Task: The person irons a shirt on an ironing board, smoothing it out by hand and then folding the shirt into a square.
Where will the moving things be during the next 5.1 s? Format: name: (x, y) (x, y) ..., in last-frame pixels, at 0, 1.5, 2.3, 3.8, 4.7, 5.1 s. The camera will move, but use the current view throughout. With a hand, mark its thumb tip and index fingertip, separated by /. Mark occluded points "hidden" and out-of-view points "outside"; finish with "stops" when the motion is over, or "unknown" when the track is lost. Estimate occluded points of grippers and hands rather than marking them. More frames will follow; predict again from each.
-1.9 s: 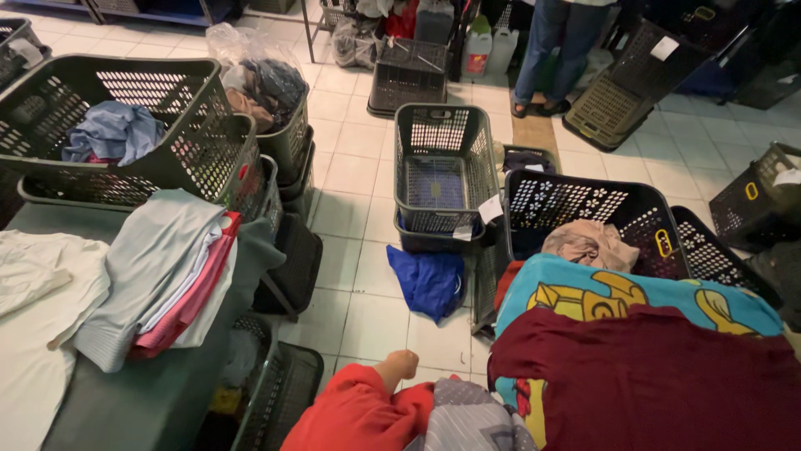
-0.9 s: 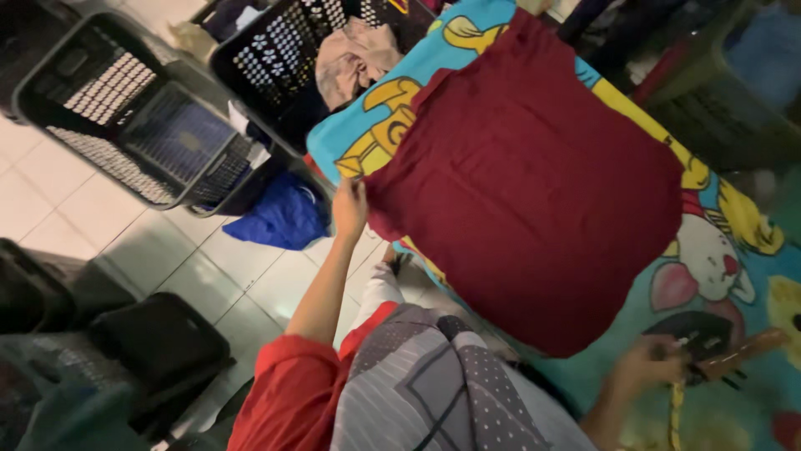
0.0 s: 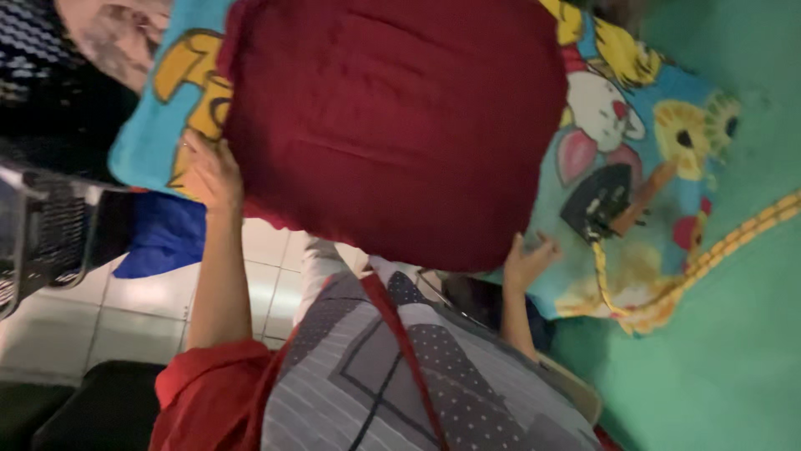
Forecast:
maroon shirt: (394, 119) (382, 120) (389, 129) (397, 141) (394, 144) (392, 132)
left hand: (224, 143)/(196, 132) (286, 155)/(292, 143) (368, 57)/(368, 38) (389, 14)/outside (389, 15)/(377, 1) (399, 13)/outside
right hand: (518, 235)/(538, 234) (530, 221)/(531, 217) (566, 148)/(575, 147) (590, 137)/(595, 135) (600, 133)/(606, 133) (604, 127)/(615, 122)

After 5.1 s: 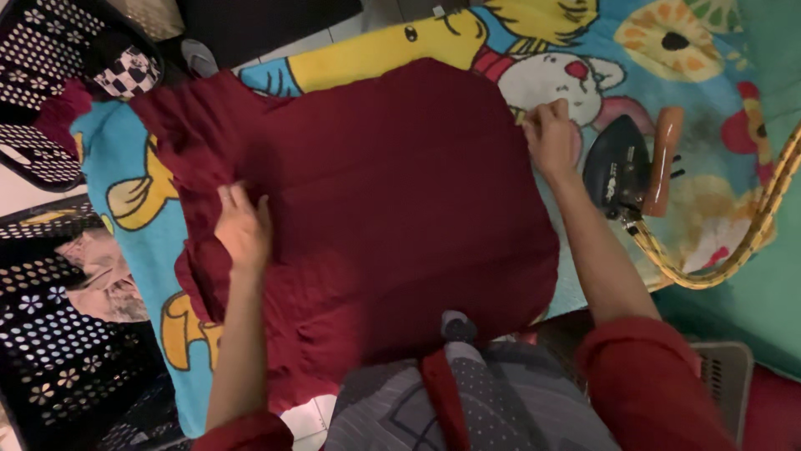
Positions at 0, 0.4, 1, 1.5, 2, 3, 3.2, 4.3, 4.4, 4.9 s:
maroon shirt: (376, 213) (349, 203) (349, 203) (349, 203) (349, 203) (369, 176) (369, 186) (360, 239) (360, 250) (370, 274)
black iron with wooden handle: (630, 167) (630, 167) (630, 167) (575, 153) (466, 218) (316, 306) (274, 335) (365, 331) (371, 338) (585, 262)
left hand: (270, 199)/(252, 190) (381, 268)/(354, 234) (334, 275)/(288, 264) (414, 281)/(390, 249) (422, 286)/(408, 267) (269, 340)/(242, 349) (288, 351)/(269, 358) (274, 352)/(264, 349) (273, 356)/(265, 355) (275, 380)/(267, 385)
right hand: (527, 125)/(533, 115) (490, 204)/(513, 171) (497, 225)/(521, 189) (589, 138)/(605, 126) (475, 197)/(488, 212) (294, 307)/(315, 298) (251, 341)/(275, 328) (355, 340)/(372, 331) (360, 343)/(378, 336) (602, 259)/(607, 261)

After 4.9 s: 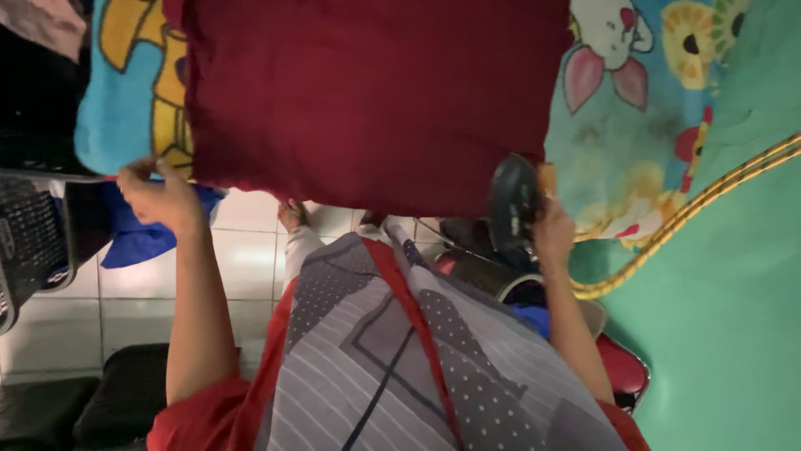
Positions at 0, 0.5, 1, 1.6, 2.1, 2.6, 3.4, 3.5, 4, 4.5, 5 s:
maroon shirt: (376, 88) (376, 88) (376, 88) (359, 6) (403, 3) outside (370, 39) stops
black iron with wooden handle: (521, 207) (616, 153) (604, 123) (463, 91) outside outside (468, 60) (508, 62) (590, 101) (628, 107) (636, 137)
left hand: (163, 166)/(149, 166) (208, 205)/(191, 219) (231, 189)/(203, 195) outside outside (169, 68)/(154, 79) (213, 49)/(206, 52) (255, 55)/(248, 58) (357, 62)/(350, 66) (360, 47)/(354, 51) (550, 23)/(550, 11)
right hand: (550, 200)/(544, 208) (668, 119)/(661, 137) (646, 93)/(618, 122) (520, 63)/(500, 86) outside outside (502, 62)/(479, 80) (539, 71)/(513, 87) (624, 103)/(591, 115) (655, 112)/(633, 121) (658, 148)/(635, 153)

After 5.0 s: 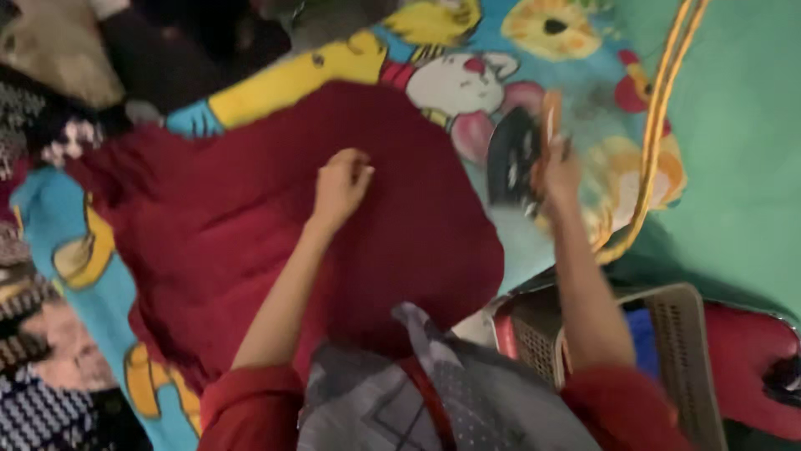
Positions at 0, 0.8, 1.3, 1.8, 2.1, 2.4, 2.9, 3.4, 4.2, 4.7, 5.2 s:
maroon shirt: (300, 232) (286, 198) (321, 206) (293, 220) (278, 228) (281, 233) (282, 230) (265, 246) (272, 250) (265, 281) (289, 253)
black iron with wooden handle: (522, 155) (483, 190) (559, 104) (547, 109) (547, 109) (547, 109) (547, 109) (547, 109) (369, 192) (214, 252) (174, 252)
left hand: (368, 163)/(361, 157) (431, 110)/(436, 106) (317, 141)/(313, 134) (179, 241)/(166, 231) (182, 234)/(170, 227) (177, 237)/(172, 234) (171, 235)/(158, 233) (171, 234)/(153, 231) (178, 231)/(162, 229) (127, 254)/(84, 263) (115, 259)/(106, 262)
right hand: (558, 138)/(547, 152) (504, 188)/(490, 200) (592, 85)/(621, 88) (421, 125)/(430, 109) (435, 106)/(433, 95) (437, 115)/(431, 108) (437, 106)/(442, 101) (452, 128)/(460, 108) (388, 157)/(397, 145) (229, 238)/(243, 219) (197, 231)/(216, 213)

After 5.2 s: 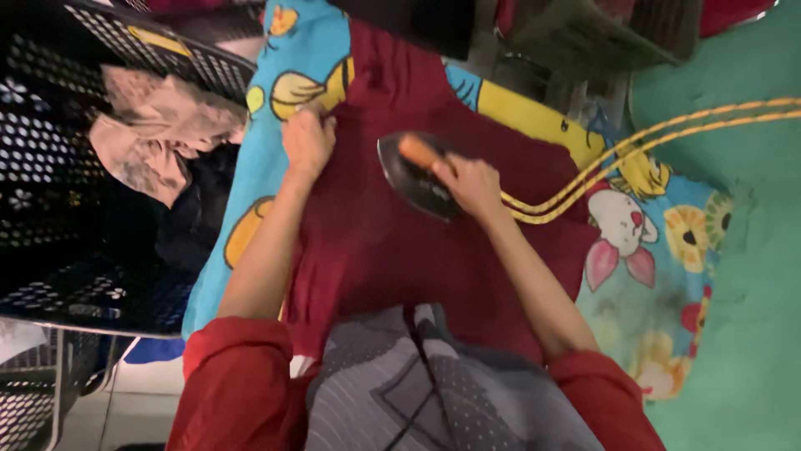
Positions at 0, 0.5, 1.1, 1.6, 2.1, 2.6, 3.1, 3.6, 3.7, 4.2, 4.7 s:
maroon shirt: (432, 232) (434, 210) (434, 210) (434, 210) (434, 210) (434, 210) (434, 210) (434, 210) (434, 210) (434, 210) (438, 220)
black iron with wooden handle: (422, 173) (458, 179) (506, 207) (631, 237) (693, 267) (687, 256) (687, 256) (687, 256) (687, 256) (664, 241) (618, 175)
left hand: (333, 120)/(323, 116) (298, 147)/(288, 139) (302, 144)/(289, 134) (297, 149)/(286, 135) (305, 150)/(297, 133) (374, 185)/(362, 160) (343, 200)/(327, 176) (336, 228)/(319, 203) (332, 228)/(316, 203) (375, 158)/(365, 132) (456, 76)/(462, 72)
right hand: (436, 171)/(445, 168) (475, 168)/(480, 172) (530, 201)/(532, 206) (648, 229)/(645, 234) (720, 267)/(749, 289) (584, 259)/(586, 265) (588, 293)/(589, 304) (605, 314)/(624, 318) (647, 297)/(668, 300) (696, 232)/(667, 239) (614, 163)/(611, 162)

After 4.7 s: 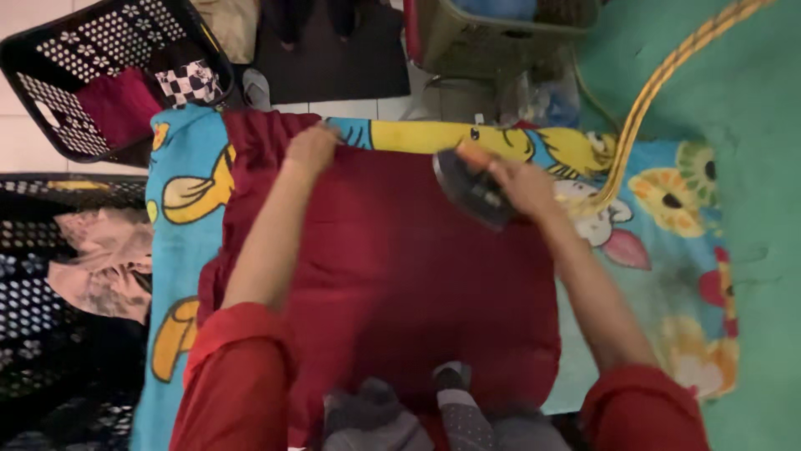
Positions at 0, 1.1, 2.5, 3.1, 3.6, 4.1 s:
maroon shirt: (388, 269) (375, 274) (354, 259) (324, 270) (332, 273) (371, 233)
black iron with wooden handle: (476, 184) (306, 195) (586, 240) (523, 278) stops
left hand: (328, 142)/(334, 136) (206, 231)/(196, 233) (244, 414)/(232, 401) (236, 421)/(225, 410) outside unknown
right hand: (491, 167)/(495, 165) (329, 190)/(347, 183) (572, 221)/(618, 210) (450, 415)/(441, 390) (468, 383)/(462, 377) (485, 268)/(495, 268)

